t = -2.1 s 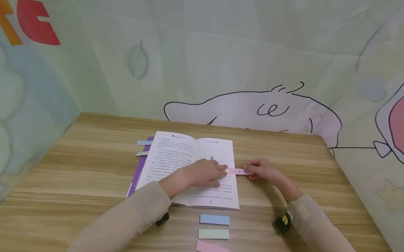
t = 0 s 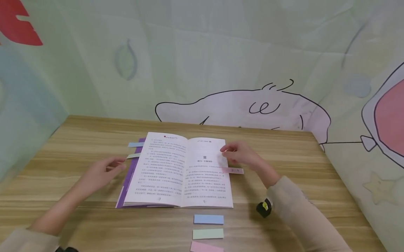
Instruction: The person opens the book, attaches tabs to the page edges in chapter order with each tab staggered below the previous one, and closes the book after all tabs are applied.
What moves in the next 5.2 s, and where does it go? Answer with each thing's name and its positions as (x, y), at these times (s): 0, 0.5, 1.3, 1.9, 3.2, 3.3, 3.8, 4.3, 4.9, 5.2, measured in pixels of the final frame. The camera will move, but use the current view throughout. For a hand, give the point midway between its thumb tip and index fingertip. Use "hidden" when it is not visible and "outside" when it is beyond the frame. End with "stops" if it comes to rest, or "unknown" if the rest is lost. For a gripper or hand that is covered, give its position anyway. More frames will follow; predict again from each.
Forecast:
purple paperback book: (182, 172) (182, 172) (182, 172) (182, 172) (181, 170) (182, 170) (185, 168) (192, 167) (198, 167) (199, 167)
left hand: (121, 162) (120, 164) (122, 165) (121, 163) (135, 153) (137, 153) (142, 148) (160, 155) (180, 164) (187, 170)
right hand: (214, 153) (198, 152) (171, 166) (169, 166) (161, 165) (158, 164) (154, 154) (157, 148) (182, 150) (194, 152)

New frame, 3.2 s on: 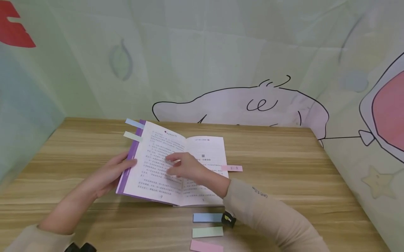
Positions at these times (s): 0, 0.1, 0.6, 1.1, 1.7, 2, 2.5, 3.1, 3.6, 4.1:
purple paperback book: (179, 169) (180, 170) (182, 167) (190, 166) (195, 166) (197, 166) (202, 166) (204, 168) (205, 170) (205, 171)
left hand: (132, 154) (134, 153) (139, 149) (157, 155) (178, 164) (185, 169) (192, 178) (193, 184) (194, 187) (194, 188)
right hand: (159, 165) (156, 164) (152, 155) (154, 149) (180, 150) (192, 152) (207, 157) (217, 165) (220, 172) (225, 169)

